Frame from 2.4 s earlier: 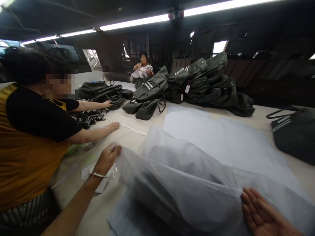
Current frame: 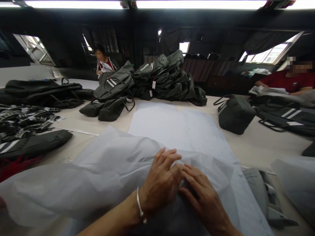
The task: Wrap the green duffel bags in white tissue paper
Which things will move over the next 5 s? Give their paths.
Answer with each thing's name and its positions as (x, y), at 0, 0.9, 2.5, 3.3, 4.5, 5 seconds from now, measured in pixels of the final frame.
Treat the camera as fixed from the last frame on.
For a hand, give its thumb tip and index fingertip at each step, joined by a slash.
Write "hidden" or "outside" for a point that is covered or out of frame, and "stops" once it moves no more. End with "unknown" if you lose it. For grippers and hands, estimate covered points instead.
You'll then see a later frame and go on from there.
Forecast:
duffel bag wrapped in white tissue paper: (128, 187) (144, 189) (145, 187) (147, 182) (76, 185) (108, 173)
left hand: (181, 174)/(186, 170) (189, 201)/(190, 185) (192, 206)/(187, 185) (191, 204)/(185, 182) unknown
right hand: (183, 187)/(180, 170) (300, 207)/(293, 202) (224, 215)/(222, 213) (184, 172)/(185, 158) (80, 188)/(89, 189) unknown

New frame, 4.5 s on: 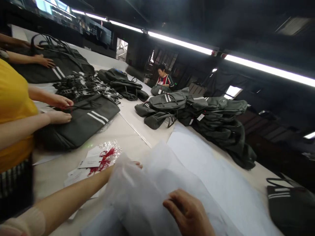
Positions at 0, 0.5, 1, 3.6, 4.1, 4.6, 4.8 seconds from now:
duffel bag wrapped in white tissue paper: (157, 193) (161, 191) (155, 191) hidden outside (188, 221) (179, 219)

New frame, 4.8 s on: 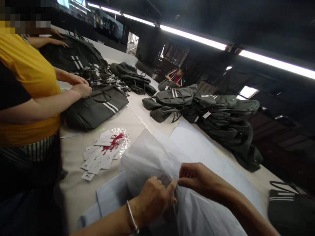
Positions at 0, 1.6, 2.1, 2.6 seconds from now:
duffel bag wrapped in white tissue paper: (175, 187) (183, 171) (240, 222) hidden
right hand: (182, 181)/(183, 183) (209, 187)/(200, 186) outside unknown

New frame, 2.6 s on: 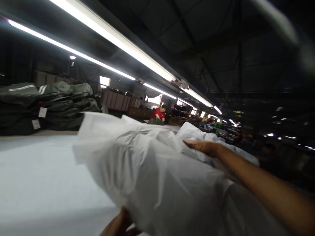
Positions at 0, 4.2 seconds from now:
flat white tissue paper sheet: (44, 180) outside

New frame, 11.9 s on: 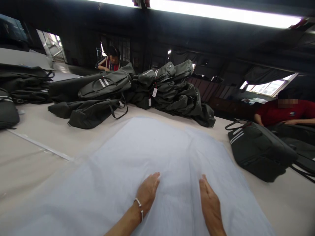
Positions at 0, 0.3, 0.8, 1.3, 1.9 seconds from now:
flat white tissue paper sheet: (133, 180) (125, 178) (128, 181) (127, 189) (135, 187)
left hand: (157, 180)/(161, 175) (140, 180)/(142, 169) (163, 223)/(165, 205) outside outside/(168, 216)
right hand: (203, 182)/(203, 176) (169, 174)/(175, 166) (175, 187)/(172, 174) outside/(165, 227) outside/(165, 226)

